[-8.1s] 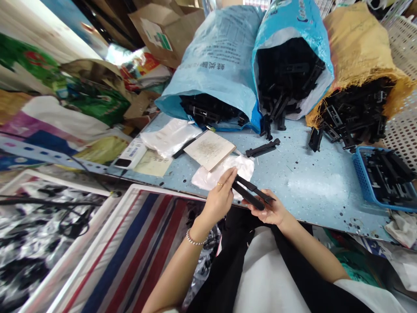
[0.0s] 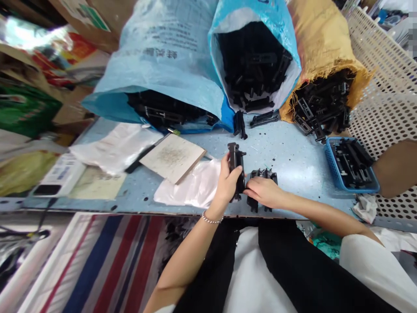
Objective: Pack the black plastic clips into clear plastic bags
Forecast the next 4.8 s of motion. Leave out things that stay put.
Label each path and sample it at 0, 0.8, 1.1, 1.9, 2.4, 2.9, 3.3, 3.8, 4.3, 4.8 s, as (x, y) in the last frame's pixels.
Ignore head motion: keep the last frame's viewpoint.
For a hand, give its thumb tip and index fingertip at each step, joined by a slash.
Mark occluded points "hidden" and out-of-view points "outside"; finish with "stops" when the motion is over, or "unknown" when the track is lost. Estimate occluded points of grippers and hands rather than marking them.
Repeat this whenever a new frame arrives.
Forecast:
black plastic clip: (240, 124) (240, 124) (240, 124) (240, 124) (247, 124) (256, 165) (247, 171) hidden hidden hidden
black plastic clip: (264, 118) (248, 151) (251, 165) (232, 178) (246, 189) hidden hidden hidden hidden hidden
left hand: (239, 165)/(231, 153) (257, 166)/(238, 142) (258, 176)/(245, 154) (236, 174)/(234, 171) (247, 179)/(246, 170) (256, 172)/(252, 156) unknown
right hand: (243, 192)/(248, 194) (250, 150)/(250, 145) (257, 161)/(262, 161) (242, 169)/(246, 174) (247, 132)/(246, 134) (272, 168)/(269, 165) (258, 165)/(260, 177) (261, 175)/(263, 174) (259, 169)/(262, 179) (254, 168)/(262, 175)

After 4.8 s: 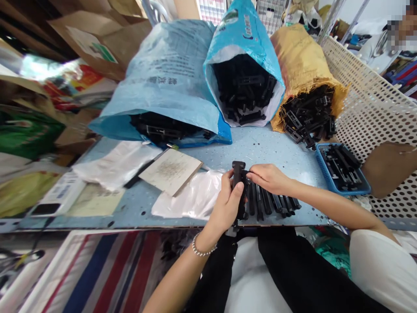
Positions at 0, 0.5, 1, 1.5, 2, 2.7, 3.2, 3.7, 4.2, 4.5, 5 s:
pair of black plastic clips: (239, 184) (238, 185) (228, 183) (237, 194) (238, 192) (220, 170) (214, 171) (215, 204) (202, 197) (173, 274) hidden
clear plastic bag: hidden hidden hidden hidden hidden (207, 193) (201, 192) (205, 189) (201, 194) (168, 272) hidden
left hand: (241, 181)/(237, 170) (237, 179)/(234, 170) (227, 170)/(226, 166) (239, 188)/(233, 179) (230, 192)/(227, 181) (213, 196)/(201, 200) (191, 199)/(198, 199) (191, 199)/(199, 182) (204, 233)/(215, 217) (169, 283)/(179, 272) (216, 216)/(216, 209)
right hand: (245, 175)/(253, 181) (244, 178)/(252, 179) (238, 205)/(244, 196) (271, 193)/(272, 180) (244, 215)/(243, 200) (224, 181)/(219, 186) (217, 182)/(216, 184) (230, 203)/(220, 217) (212, 237)/(207, 215) (252, 204)/(255, 188) (257, 216)/(259, 196)

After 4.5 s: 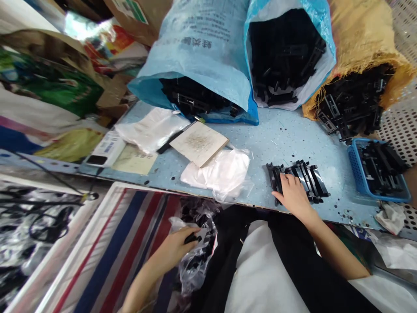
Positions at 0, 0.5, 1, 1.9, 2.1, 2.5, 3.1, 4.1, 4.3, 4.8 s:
pair of black plastic clips: (276, 181) (271, 189) (257, 176) (259, 173) (264, 169) (290, 198) (288, 179) hidden hidden hidden
pair of black plastic clips: hidden (291, 182) (291, 182) (291, 182) (291, 182) (291, 182) (291, 182) (281, 185) (273, 176) (264, 164)
clear plastic bag: hidden (235, 179) (239, 174) (243, 171) (247, 172) (257, 160) (281, 173) hidden hidden hidden
left hand: (194, 243)/(202, 235) (239, 195)/(238, 188) (243, 180)/(242, 182) (249, 178)/(241, 171) (245, 178)/(243, 178) (254, 178)/(262, 162) (259, 194)/(275, 185) (221, 219)/(219, 222) (234, 187)/(235, 183) (231, 170)/(229, 175)
right hand: (275, 190)/(278, 176) (276, 202)/(281, 184) (258, 196)/(253, 190) (265, 196)/(257, 190) (267, 187)/(262, 183) (303, 208)/(280, 211) (292, 185)/(285, 188) (288, 196)/(292, 185) (277, 192)/(279, 183) (269, 178)/(264, 178)

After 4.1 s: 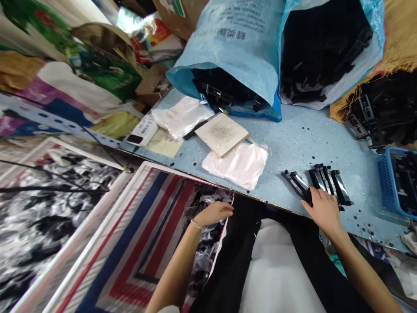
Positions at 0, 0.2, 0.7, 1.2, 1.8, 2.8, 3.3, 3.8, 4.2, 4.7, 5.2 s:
pair of black plastic clips: (298, 186) (292, 175) (286, 161) (275, 158) (253, 167) hidden hidden hidden hidden hidden hidden
pair of black plastic clips: hidden (323, 187) (323, 187) (323, 187) (323, 187) (301, 185) (269, 174) (286, 202) (270, 185) hidden hidden
pair of black plastic clips: (339, 187) (339, 187) (339, 187) (339, 187) (339, 187) (339, 187) (339, 187) (339, 187) (339, 187) (336, 181) (299, 173)
clear plastic bag: hidden hidden hidden hidden hidden (252, 166) (256, 166) (264, 166) (267, 181) hidden hidden
left hand: (235, 209)/(233, 211) (252, 180)/(253, 176) (250, 163)/(247, 167) (238, 163)/(248, 157) (252, 196)/(263, 186) (256, 176)/(256, 180) (260, 175)/(258, 177) (256, 177)/(266, 165) (268, 213)/(288, 202) (216, 195)/(213, 199) (256, 167)/(257, 170)
right hand: (304, 198)/(310, 188) (294, 191)/(296, 183) (290, 175)/(284, 175) (279, 169)/(269, 172) (261, 214)/(253, 187) (302, 190)/(307, 185) (270, 179)/(266, 177) (287, 203)/(279, 209) (274, 202)/(266, 196) (332, 193)/(342, 192) (296, 184)/(295, 177)

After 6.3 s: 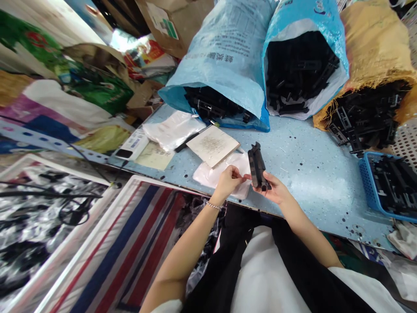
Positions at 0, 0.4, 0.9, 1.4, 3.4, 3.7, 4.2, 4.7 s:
pair of black plastic clips: (258, 167) (258, 168) (247, 175) hidden hidden hidden hidden hidden
heap of black plastic clips: (300, 78) (300, 78) (300, 78) (300, 78) (295, 85) (299, 90) (292, 119) (308, 110)
black plastic clip: hidden hidden hidden hidden hidden hidden (284, 153) (298, 150)
left hand: (245, 178)/(237, 175) (223, 175)/(235, 169) (246, 202)/(263, 182) (201, 233)/(210, 223) (286, 78)/(284, 70) (286, 96)/(284, 94) (272, 124)/(277, 116) (290, 168)/(291, 144)
right hand: (262, 173)/(254, 174) (262, 174)/(256, 174) (251, 183)/(248, 189) (266, 194)/(261, 190) unknown

